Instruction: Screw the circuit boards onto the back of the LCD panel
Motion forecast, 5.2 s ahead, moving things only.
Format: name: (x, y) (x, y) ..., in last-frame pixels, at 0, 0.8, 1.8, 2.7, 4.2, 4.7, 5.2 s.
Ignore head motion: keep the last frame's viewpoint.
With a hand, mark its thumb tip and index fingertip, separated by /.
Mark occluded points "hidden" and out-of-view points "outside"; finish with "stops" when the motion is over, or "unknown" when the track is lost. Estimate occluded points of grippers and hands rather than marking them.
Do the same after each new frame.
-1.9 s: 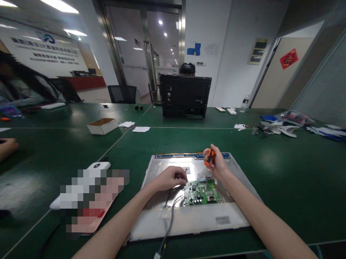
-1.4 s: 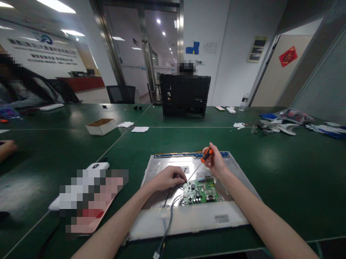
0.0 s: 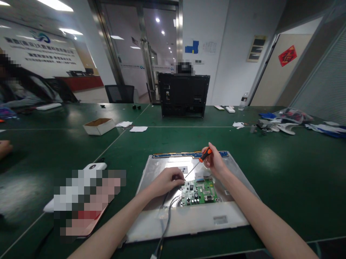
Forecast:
orange and black screwdriver: (201, 160) (200, 155) (191, 159) (187, 161) (180, 160) (183, 160) (184, 160)
right hand: (207, 141)/(204, 153) (203, 143)/(204, 151) (190, 159)/(192, 144) (186, 162)/(188, 148) (178, 164)/(178, 158) (181, 162)/(179, 158) (185, 162)/(181, 159)

